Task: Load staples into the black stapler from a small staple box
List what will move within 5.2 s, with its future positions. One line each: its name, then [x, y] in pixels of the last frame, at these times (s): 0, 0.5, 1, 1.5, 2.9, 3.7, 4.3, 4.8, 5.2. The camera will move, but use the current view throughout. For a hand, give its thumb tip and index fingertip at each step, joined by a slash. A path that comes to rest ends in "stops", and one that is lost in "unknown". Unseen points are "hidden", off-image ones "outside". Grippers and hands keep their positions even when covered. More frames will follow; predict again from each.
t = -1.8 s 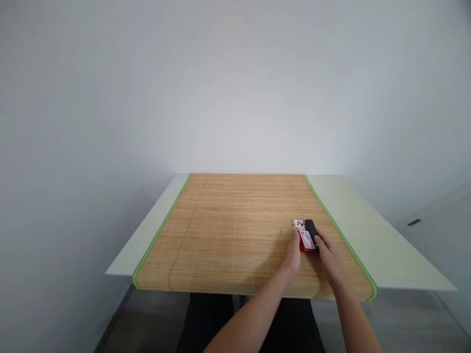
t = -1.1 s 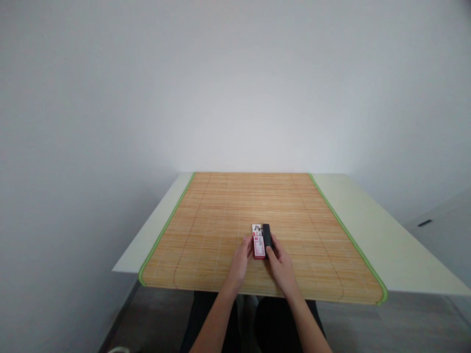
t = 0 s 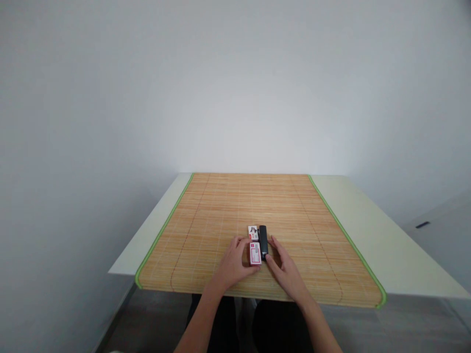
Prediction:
black stapler: [263, 241] [263, 241] [263, 241] [263, 241] [263, 241] [264, 239] [256, 232] stops
red and white staple box: [255, 253] [242, 240] [241, 221] [233, 219] stops
red and white staple box: hidden hidden [235, 227] [229, 235] [224, 232] stops
small white box with black picture: [253, 232] [253, 232] [253, 232] [253, 232] [244, 216] stops
left hand: [258, 268]/[256, 243] [246, 249]/[241, 233] [243, 229]/[234, 214] [236, 233]/[228, 223] [249, 236]/[247, 226] [244, 270]/[254, 244] [251, 256]/[252, 237] [257, 258]/[253, 237] [257, 258]/[253, 236]
right hand: [269, 257]/[273, 237] [270, 256]/[273, 237] [271, 255]/[273, 237] [269, 256]/[273, 238] [268, 256]/[271, 239] [267, 252]/[268, 239] [261, 237]/[257, 229] [249, 234]/[246, 226] [260, 226]/[259, 219]

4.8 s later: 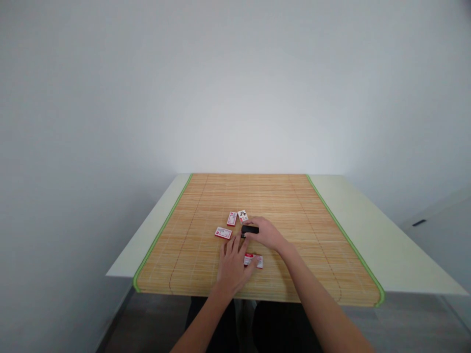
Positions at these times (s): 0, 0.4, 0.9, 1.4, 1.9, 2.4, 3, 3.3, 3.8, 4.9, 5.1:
black stapler: [252, 231] [255, 233] [265, 234] stops
red and white staple box: [255, 261] [255, 261] [255, 261] [255, 261] [258, 257] [258, 258] [259, 258] [258, 259] [258, 259] [248, 259] [245, 257]
left hand: [256, 259]/[252, 238] [256, 258]/[252, 236] [261, 262]/[252, 237] [251, 270]/[248, 248] [256, 265]/[254, 252] [253, 267]/[251, 252] [244, 268]/[242, 254] [243, 253]/[245, 242] [246, 256]/[250, 242] [250, 270]/[249, 243] [247, 269]/[249, 244]
right hand: [248, 235]/[244, 226] [259, 226]/[258, 219] [296, 235]/[294, 229] [300, 240]/[301, 236] [269, 264]/[268, 261] [268, 264]/[265, 252] [271, 266]/[269, 253] [263, 251]/[261, 239] [251, 240]/[252, 235] [250, 252]/[252, 256] [247, 259]/[248, 261]

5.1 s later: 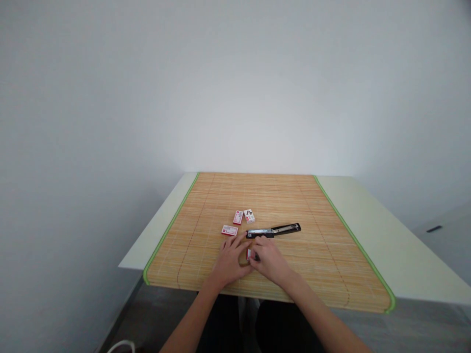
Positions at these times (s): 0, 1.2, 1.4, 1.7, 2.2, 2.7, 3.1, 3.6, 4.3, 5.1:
black stapler: [273, 231] [273, 231] [273, 231] [273, 231] [273, 231] [273, 232] [270, 233] [261, 234] stops
red and white staple box: [251, 255] [267, 257] [267, 257] [263, 258] stops
small white box with black picture: [249, 216] [249, 216] [249, 216] [249, 216] [249, 216] [249, 216] [249, 216] [249, 216] [250, 215] [214, 217]
left hand: [253, 267]/[255, 243] [252, 264]/[250, 252] [254, 265]/[251, 255] [258, 267]/[254, 255] [258, 265]/[253, 252] [250, 242]/[248, 230] [250, 241]/[249, 232] [251, 241]/[250, 232] [251, 226]/[255, 214] [218, 222]/[218, 215]
right hand: [252, 257]/[254, 259] [281, 263]/[278, 254] [280, 264]/[276, 253] [272, 265]/[268, 254] [274, 264]/[273, 250] [298, 234]/[297, 223] [285, 228]/[281, 219] [261, 237]/[258, 227] [271, 240]/[268, 231] [271, 241]/[270, 232]

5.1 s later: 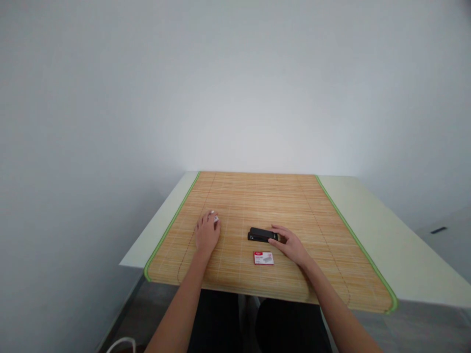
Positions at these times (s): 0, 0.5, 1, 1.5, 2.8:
black stapler: [263, 235] [263, 236] [262, 235] [263, 236] [219, 231]
red and white staple box: [263, 258] [263, 258] [224, 235] [213, 231] [213, 229]
red and white staple box: [238, 216] [238, 216] [238, 216] [238, 216] [203, 223]
red and white staple box: [230, 229] [230, 229] [230, 229] hidden [203, 236]
left hand: [219, 222]/[219, 214] [248, 244]/[248, 236] [228, 239]/[226, 240] [219, 233]/[214, 229] [210, 235]/[208, 230]
right hand: [272, 241]/[270, 231] [272, 241]/[270, 232] [272, 241]/[272, 232] [267, 246]/[266, 236] [219, 246]/[223, 225]

